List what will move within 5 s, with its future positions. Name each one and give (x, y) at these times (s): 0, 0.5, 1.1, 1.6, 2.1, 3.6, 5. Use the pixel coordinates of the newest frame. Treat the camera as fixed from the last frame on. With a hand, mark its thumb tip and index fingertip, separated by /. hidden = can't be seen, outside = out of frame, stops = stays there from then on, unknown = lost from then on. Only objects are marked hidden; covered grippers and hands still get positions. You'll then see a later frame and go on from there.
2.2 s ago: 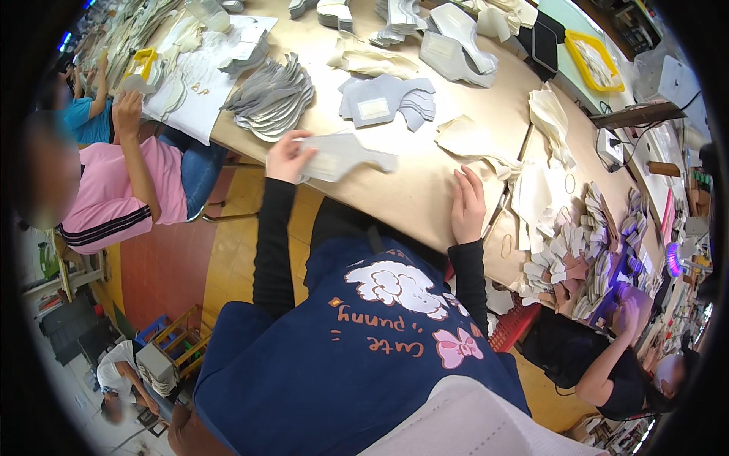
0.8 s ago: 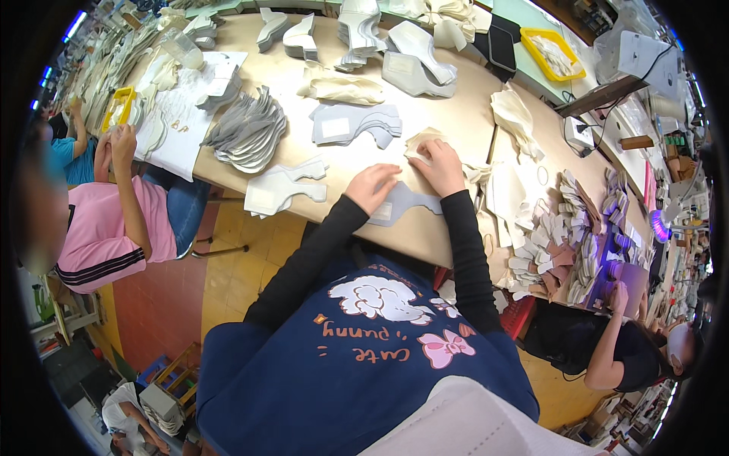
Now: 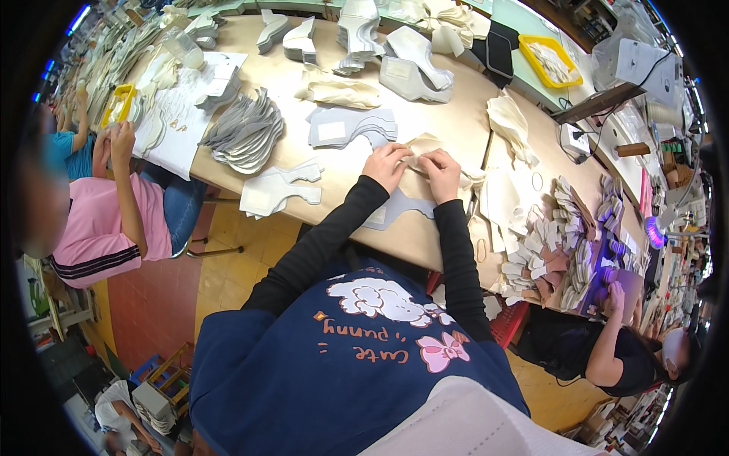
translucent white lining piece: (426, 150) (457, 161) (397, 199) (376, 214) (377, 208) (375, 208) (391, 202)
left hand: (405, 162)/(409, 156) (415, 170)/(419, 164) (403, 198)/(413, 184) (350, 212)/(355, 202) (349, 216)/(346, 213) (352, 221)/(362, 198) (383, 217)/(402, 201)
right hand: (424, 159)/(423, 161) (481, 162)/(477, 156) (410, 215)/(410, 205) (389, 211)/(385, 204) (390, 205)/(387, 198) (387, 203)/(384, 195) (438, 213)/(445, 190)

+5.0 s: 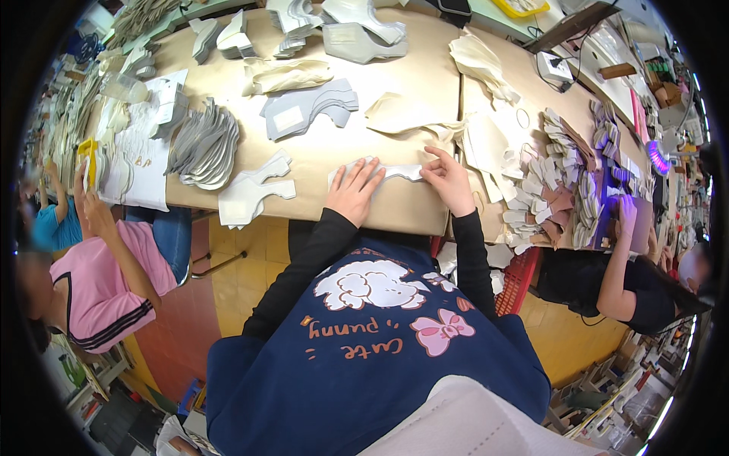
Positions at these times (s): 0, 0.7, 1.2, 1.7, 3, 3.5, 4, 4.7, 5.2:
translucent white lining piece: (370, 174) (369, 177) (357, 181) (349, 185) (255, 193) stops
grey fabric shoe panel: (301, 109) (301, 109) (301, 109) (301, 109) (306, 105) (327, 124) (362, 156) (366, 156) (384, 184)
left hand: (366, 191)/(382, 170) (406, 194)/(412, 168) (349, 189)/(336, 157) (336, 182)/(325, 158) (301, 134)/(300, 108) (320, 145)/(323, 127) (352, 188)/(357, 179) (354, 190)/(355, 170) (362, 204)/(370, 192)
right hand: (423, 173)/(426, 147) (415, 193)/(420, 167) (361, 198)/(359, 161) (353, 206)/(350, 166) (402, 157)/(404, 140) (405, 165)/(403, 154) (376, 185)/(375, 178) (392, 205)/(395, 203) (417, 141)/(417, 125)

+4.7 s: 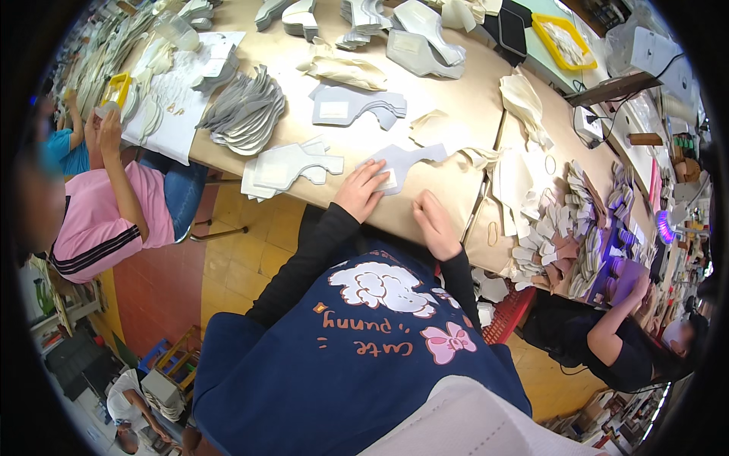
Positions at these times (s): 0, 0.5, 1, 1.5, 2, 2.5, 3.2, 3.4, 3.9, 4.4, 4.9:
grey fabric shoe panel: (400, 163) (410, 193) (399, 194) stops
translucent white lining piece: (434, 129) (434, 129) (467, 136) (400, 202) (394, 192) (405, 187) (389, 191) (391, 188) (357, 182) (320, 176) (386, 132)
translucent cream sheet: hidden hidden hidden hidden hidden hidden hidden hidden (421, 164) (509, 177) (512, 183)
left hand: (379, 192)/(386, 173) (384, 207)/(395, 198) (399, 191)/(407, 180) (389, 199)/(396, 190) (372, 200)/(374, 188) (399, 198)/(398, 192) (389, 201)/(379, 193) (390, 196)/(381, 189) (353, 156)/(345, 157) (329, 136)/(355, 158) (366, 138)/(383, 149)
right hand: (414, 215)/(417, 214) (452, 160)/(456, 146) (461, 160)/(465, 156) (412, 209)/(409, 195) (409, 197)/(404, 183) (403, 208)/(407, 191) (392, 196)/(390, 184) (400, 186)/(395, 181) (470, 170)/(465, 166) (519, 195)/(517, 190) (382, 216)/(390, 198)

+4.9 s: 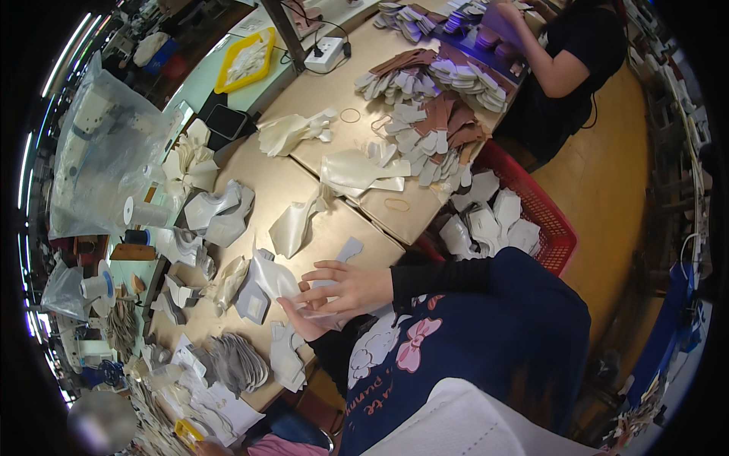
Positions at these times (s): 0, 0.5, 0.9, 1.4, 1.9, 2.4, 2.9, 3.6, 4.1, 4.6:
translucent white lining piece: (277, 282) (272, 280) (256, 311) (284, 290) (320, 263) (339, 289) (333, 268) (328, 284) stops
left hand: (277, 299)/(295, 282) (273, 295)/(274, 286) (268, 320)/(262, 316) (296, 312)/(282, 303) (308, 288)/(303, 277) (325, 298)/(335, 289) (335, 306)/(324, 307) (324, 311)/(310, 307) (325, 306)/(311, 305) (325, 304)/(319, 300)
right hand: (331, 318)/(311, 314) (442, 180)/(440, 175) (453, 183)/(450, 179) (467, 180)/(471, 171) (441, 123)/(432, 119) (343, 287)/(332, 286) (342, 261)/(331, 257) (336, 279)/(328, 276) stops

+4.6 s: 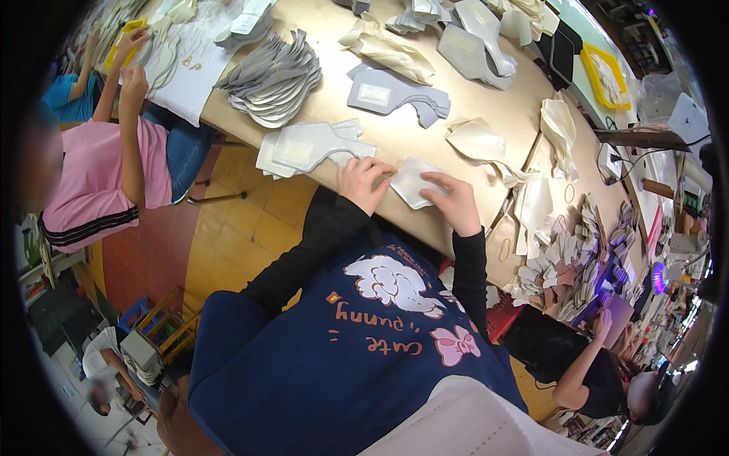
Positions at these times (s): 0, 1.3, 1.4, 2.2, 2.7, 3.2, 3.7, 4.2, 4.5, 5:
translucent white lining piece: (417, 182) (423, 189) (424, 189) (425, 181) (433, 189) (423, 186) (416, 185) (418, 188) (418, 182) (428, 186)
left hand: (388, 179)/(392, 173) (386, 187)/(406, 163) (386, 187)/(406, 164) (420, 202)/(441, 192) (423, 185)/(441, 167) (403, 186)/(416, 166) (396, 183)/(416, 152) (402, 176)/(413, 169) (406, 171)/(412, 162) (407, 166)/(413, 155)
right hand: (424, 192)/(424, 177) (449, 206)/(447, 195) (451, 207)/(450, 195) (453, 202)/(460, 186) (451, 205)/(456, 193) (440, 199)/(445, 198) (435, 200)/(438, 198) (423, 206)/(434, 187) (409, 207)/(424, 186) (456, 169)/(437, 167)

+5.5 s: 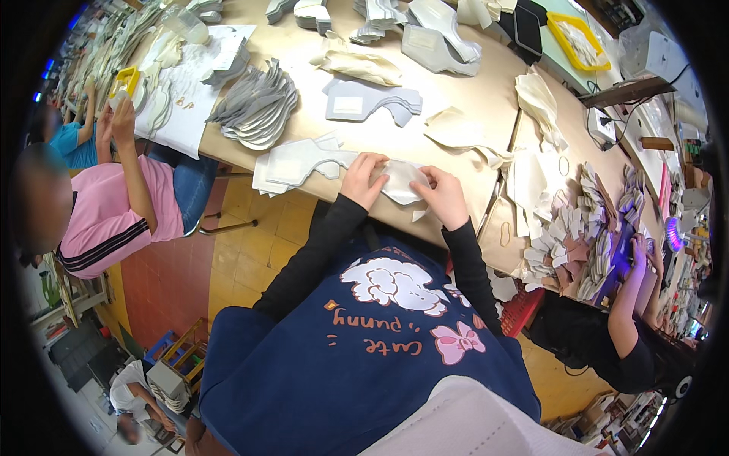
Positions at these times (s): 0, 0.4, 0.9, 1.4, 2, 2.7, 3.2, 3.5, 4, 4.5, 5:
translucent white lining piece: (403, 182) (407, 181) (410, 180) (416, 179) (420, 180) (412, 181) (410, 182) (411, 182) (408, 179) (414, 180) (369, 175)
left hand: (385, 176)/(386, 158) (388, 185)/(391, 174) (397, 196)/(405, 180) (409, 203)/(423, 176) (425, 192)/(431, 177) (422, 203)/(445, 194) (439, 210)/(457, 202) (443, 213)/(457, 203) (427, 202)/(439, 171) (403, 185)/(408, 149) (345, 163)/(346, 140)
right hand: (412, 184)/(418, 177) (417, 180)/(423, 176) (422, 180)/(430, 179) (434, 179)/(441, 181) (455, 201)/(459, 203) (463, 210)/(464, 212) (459, 214)/(463, 215) (454, 221)/(468, 203) (429, 223)/(455, 192) (416, 194)/(435, 165) (448, 204)/(442, 191)

